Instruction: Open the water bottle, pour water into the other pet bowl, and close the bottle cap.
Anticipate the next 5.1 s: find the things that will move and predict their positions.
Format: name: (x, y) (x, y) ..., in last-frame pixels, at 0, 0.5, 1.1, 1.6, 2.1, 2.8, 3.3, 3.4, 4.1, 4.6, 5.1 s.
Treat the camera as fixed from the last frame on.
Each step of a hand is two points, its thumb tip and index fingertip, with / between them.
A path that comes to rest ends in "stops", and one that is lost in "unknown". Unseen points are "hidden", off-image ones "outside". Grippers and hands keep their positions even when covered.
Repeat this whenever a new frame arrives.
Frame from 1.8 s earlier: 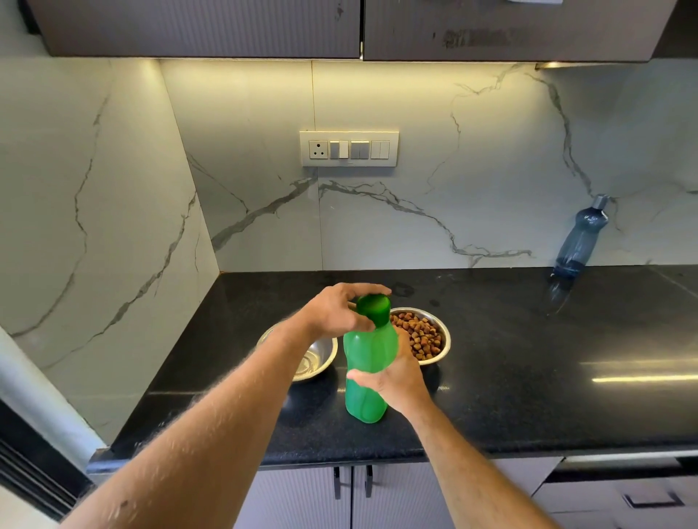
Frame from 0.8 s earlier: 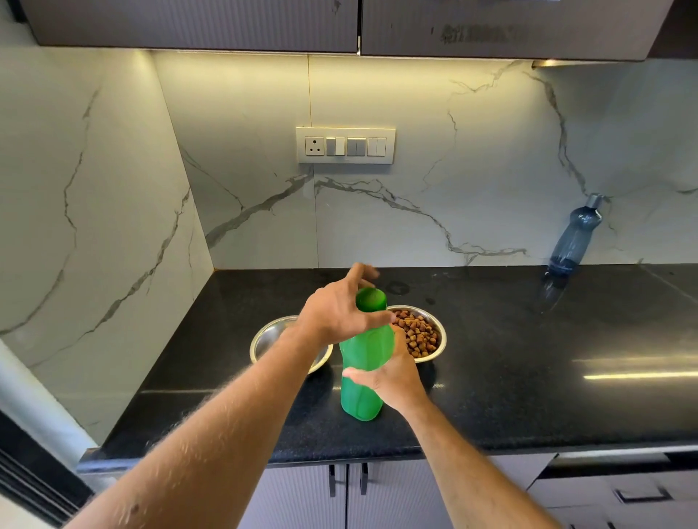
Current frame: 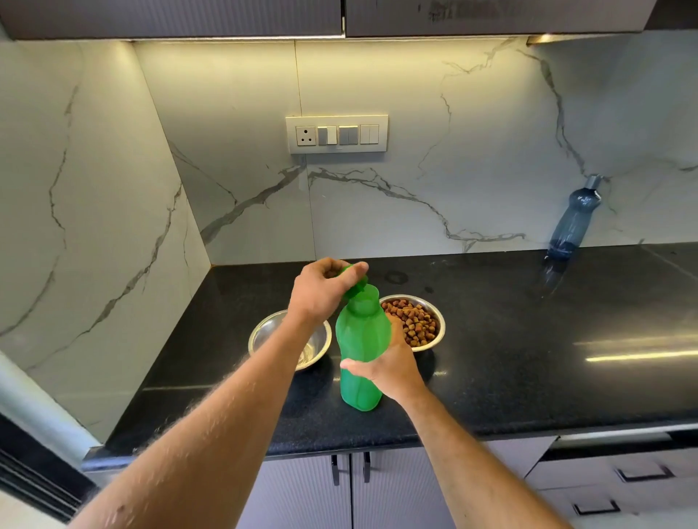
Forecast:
green plastic water bottle: (363, 350) (362, 349) (363, 348) (360, 352) (352, 348) (351, 367) (351, 371) (353, 371) (359, 370) stops
green bottle cap: (352, 280) (295, 319) (253, 406) stops
left hand: (365, 262)/(355, 274) (307, 337)/(299, 306) (270, 416)/(247, 393) (256, 376)/(238, 366) (254, 344)/(251, 335) (242, 334)/(239, 320) (249, 335)/(248, 322) (249, 335)/(248, 323) (249, 338)/(249, 326) (253, 337)/(252, 324) (256, 334)/(255, 320)
right hand: (339, 367)/(374, 319) (340, 367)/(374, 319) (340, 373)/(373, 323) (334, 370)/(368, 328) (326, 359)/(346, 319) (322, 376)/(345, 336) (322, 382)/(345, 345) (323, 382)/(345, 345) (329, 379)/(351, 344) stops

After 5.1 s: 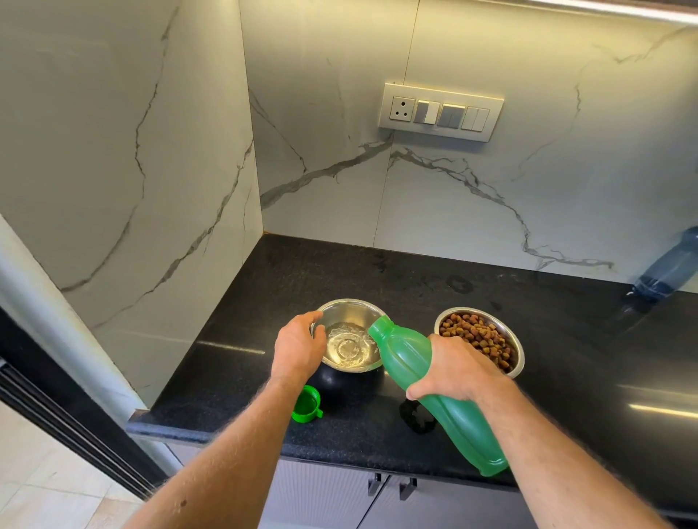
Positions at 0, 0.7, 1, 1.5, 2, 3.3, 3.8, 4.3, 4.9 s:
left hand: (319, 325)/(317, 308) (335, 318)/(324, 305) (336, 318)/(325, 305) (332, 321)/(322, 306) (315, 313)/(320, 309) (315, 311)/(321, 313) (316, 313)/(320, 313) (317, 314)/(322, 316) (312, 320)/(320, 319)

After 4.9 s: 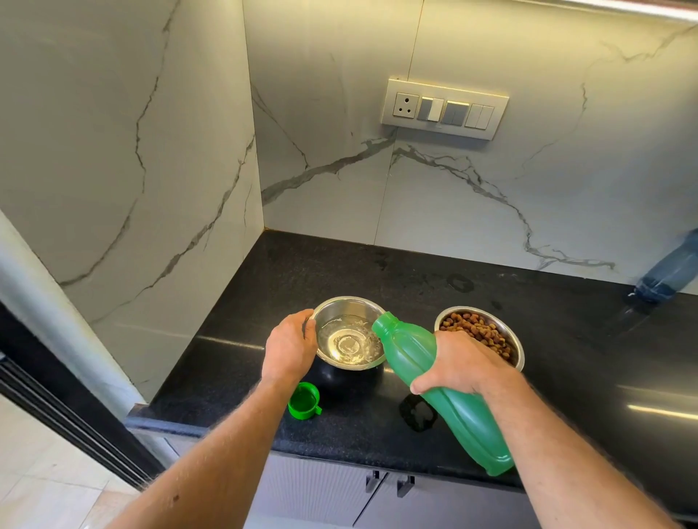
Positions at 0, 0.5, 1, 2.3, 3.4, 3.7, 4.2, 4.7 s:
left hand: (312, 317)/(320, 317) (293, 340)/(294, 309) (289, 345)/(291, 318) (289, 347)/(290, 330) stops

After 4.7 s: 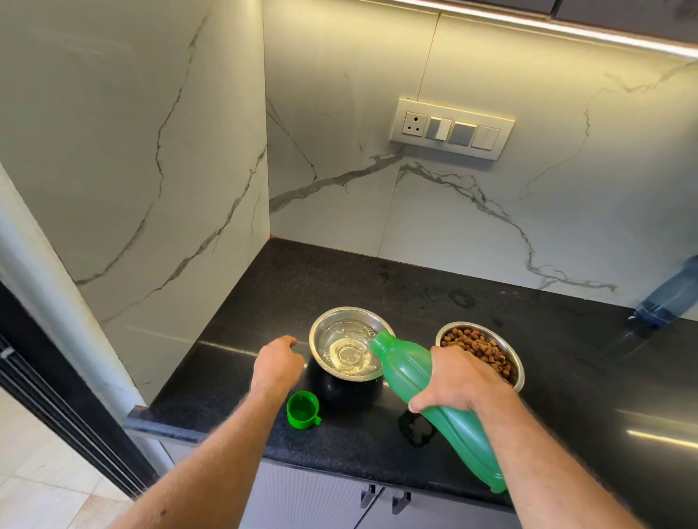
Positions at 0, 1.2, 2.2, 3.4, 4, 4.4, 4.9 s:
green plastic water bottle: (438, 410) (438, 420) (417, 399) (411, 369) (422, 358) stops
green bottle cap: (302, 409) (302, 409) (302, 409) (337, 287) (397, 264) (411, 270) (407, 271)
left hand: (288, 355)/(292, 336) (287, 359)/(292, 341) (305, 372)/(303, 354) (341, 280)/(324, 286) (422, 276)/(394, 252) (420, 275)/(406, 261) (411, 277)/(394, 248)
right hand: (407, 410)/(427, 373) (404, 420)/(426, 385) (381, 399)/(407, 361) (378, 366)/(411, 322) (387, 353)/(419, 304) (393, 349)/(430, 304) (390, 347)/(429, 302)

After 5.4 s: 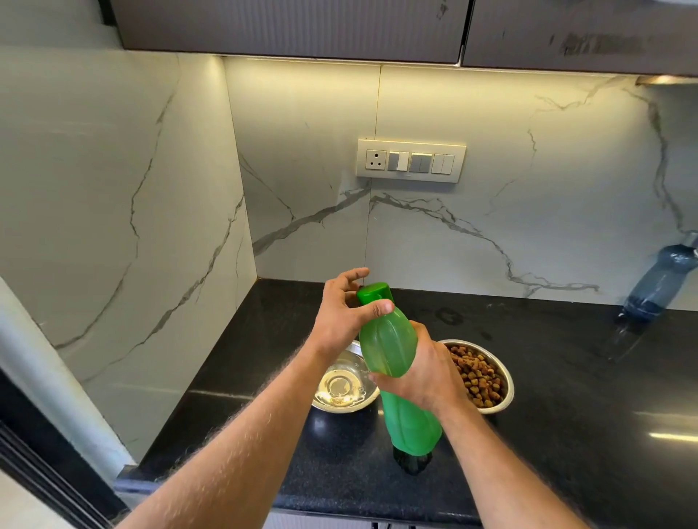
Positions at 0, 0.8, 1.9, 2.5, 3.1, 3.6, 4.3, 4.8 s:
green plastic water bottle: (400, 377) (406, 373) (404, 372) (407, 373) (398, 364) (397, 358) (414, 331) (430, 278)
green bottle cap: (374, 296) (387, 293) (379, 290) (381, 294) (369, 290) (368, 285) (409, 256) (439, 220)
left hand: (392, 302)/(369, 269) (392, 300)/(373, 272) (399, 291)/(380, 266) (403, 297)/(376, 275) (397, 272)/(351, 285) (392, 282)/(372, 280) (338, 319)/(340, 315) (348, 315)/(353, 319)
right hand: (365, 371)/(401, 323) (372, 365)/(410, 322) (368, 365)/(405, 319) (373, 369)/(408, 322) (365, 366)/(414, 310) (368, 362)/(412, 305) (388, 314)/(433, 286) (410, 266)/(452, 245)

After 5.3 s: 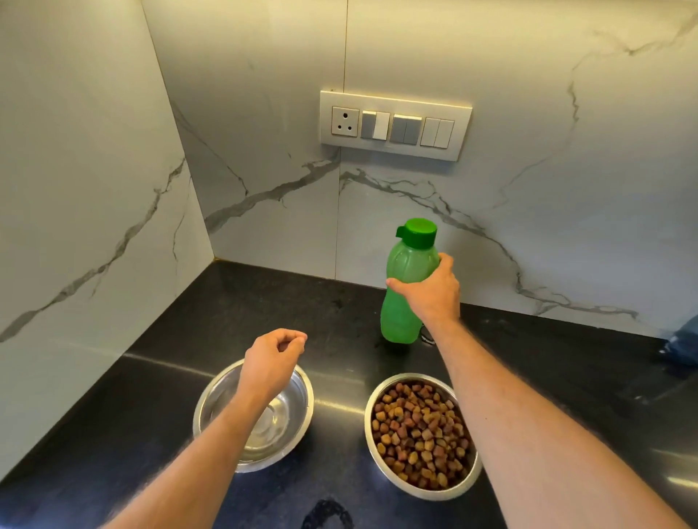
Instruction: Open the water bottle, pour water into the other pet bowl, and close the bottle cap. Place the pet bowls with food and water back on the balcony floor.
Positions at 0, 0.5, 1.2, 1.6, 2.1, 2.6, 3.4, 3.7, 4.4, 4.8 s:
steel pet water bowl: (254, 413) (254, 413) (254, 413) (254, 413) (254, 413) (254, 413) (254, 411) (256, 410) (248, 424) (216, 444)
steel pet bowl of kibble: (423, 435) (423, 435) (423, 435) (423, 435) (419, 434) (420, 435) (408, 438) (409, 437) (396, 439) (363, 442)
left hand: (299, 338)/(306, 335) (288, 342)/(295, 336) (270, 358)/(277, 350) (262, 375)/(269, 369) (263, 400)/(270, 396) (214, 454)/(166, 433) (226, 448)/(221, 416) (221, 437)/(217, 411) (209, 451)/(204, 422) (178, 481)/(167, 454)
right hand: (386, 280)/(430, 259) (392, 294)/(435, 269) (407, 340)/(406, 340) (474, 430)/(491, 415) (463, 467)/(470, 450) (444, 464)/(454, 435) (433, 465)/(444, 429) (432, 467)/(444, 429) (422, 463)/(435, 428) (394, 458)/(406, 423)

